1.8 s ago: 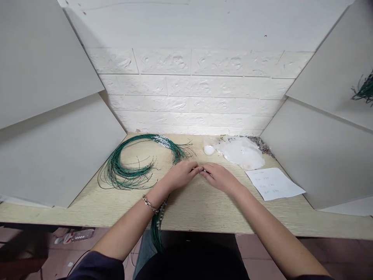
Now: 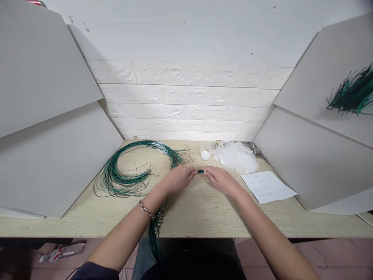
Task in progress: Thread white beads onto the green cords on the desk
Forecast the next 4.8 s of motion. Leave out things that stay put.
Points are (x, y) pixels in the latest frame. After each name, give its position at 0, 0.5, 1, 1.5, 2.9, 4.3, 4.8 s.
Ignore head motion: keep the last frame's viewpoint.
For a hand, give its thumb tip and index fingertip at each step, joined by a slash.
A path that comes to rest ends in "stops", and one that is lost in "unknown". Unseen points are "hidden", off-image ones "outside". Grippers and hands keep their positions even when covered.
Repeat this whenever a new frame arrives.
right hand: (205, 174)/(200, 175) (199, 174)/(193, 175) (200, 178)/(201, 182) (204, 172)/(201, 174) (203, 174)/(203, 175) (201, 180)/(210, 187) (195, 175)/(193, 181)

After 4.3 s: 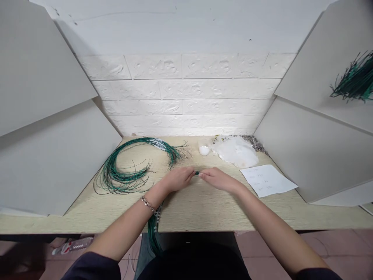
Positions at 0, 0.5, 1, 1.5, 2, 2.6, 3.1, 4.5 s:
left hand: (196, 173)/(192, 178) (196, 175)/(197, 177) (195, 172)/(191, 176) (196, 172)/(193, 176) (192, 170)/(189, 174) (193, 169)/(190, 174) (192, 167)/(189, 172) (191, 166)/(189, 169)
right hand: (199, 175)/(208, 182) (192, 171)/(192, 177) (196, 173)/(197, 181) (199, 175)/(200, 181) (204, 167)/(201, 173) (198, 172)/(199, 175) (199, 175)/(200, 178) (194, 170)/(198, 178)

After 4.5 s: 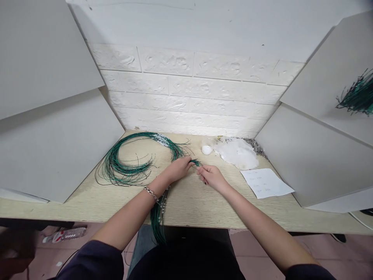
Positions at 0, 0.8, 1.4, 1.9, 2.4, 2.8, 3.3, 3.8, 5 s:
right hand: (197, 167)/(199, 176) (196, 168)/(197, 168) (196, 171)/(199, 177) (199, 173)/(201, 176) (202, 176)/(206, 179) (197, 168)/(198, 172) (200, 173)/(201, 178) (202, 175)/(204, 181) (201, 173)/(204, 179)

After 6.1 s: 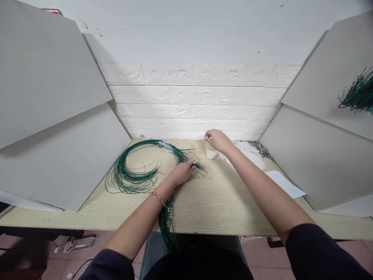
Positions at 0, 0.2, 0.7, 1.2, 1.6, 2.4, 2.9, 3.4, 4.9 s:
bundle of green cords with white beads: (167, 218) (167, 217) (167, 208) (169, 204) (168, 203) (169, 205) (167, 243) (165, 247) (167, 259)
left hand: (196, 167)/(194, 170) (196, 167)/(194, 170) (185, 153)/(182, 161) (165, 144)/(168, 150) (152, 136)/(157, 142) (148, 124)/(147, 126) (201, 183)/(194, 153) (201, 207)/(200, 172) (207, 235)/(222, 207)
right hand: (206, 139)/(206, 140) (205, 135)/(202, 132) (198, 168)/(201, 175) (174, 173)/(169, 174) (175, 199)/(161, 196) (196, 253)/(198, 258) (210, 237)/(199, 236) (203, 196)/(197, 189) (211, 225)/(207, 218)

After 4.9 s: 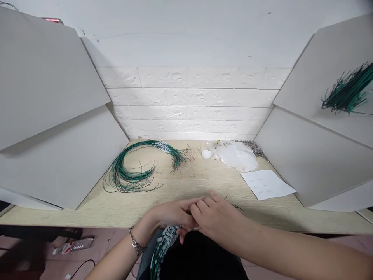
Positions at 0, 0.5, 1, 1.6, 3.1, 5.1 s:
bundle of green cords with white beads: (160, 253) (178, 207) (152, 159) (112, 146) (122, 155) (184, 151)
left hand: (198, 230)/(213, 204) (156, 211)/(201, 233) (146, 203)/(151, 215) (95, 160)/(91, 155) (115, 172)/(115, 170) (153, 182)/(155, 191)
right hand: (202, 221)/(199, 215) (218, 173)/(227, 180) (216, 128)/(222, 137) (162, 128)/(165, 129) (163, 145)/(166, 146) (278, 162)/(278, 169)

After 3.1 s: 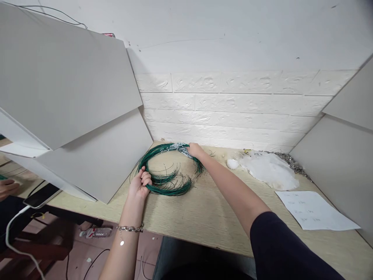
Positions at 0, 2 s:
bundle of green cords with white beads: (149, 154) (217, 158)
left hand: (143, 170)/(144, 168) (184, 188)/(184, 196)
right hand: (187, 148)/(188, 149) (351, 186)/(344, 195)

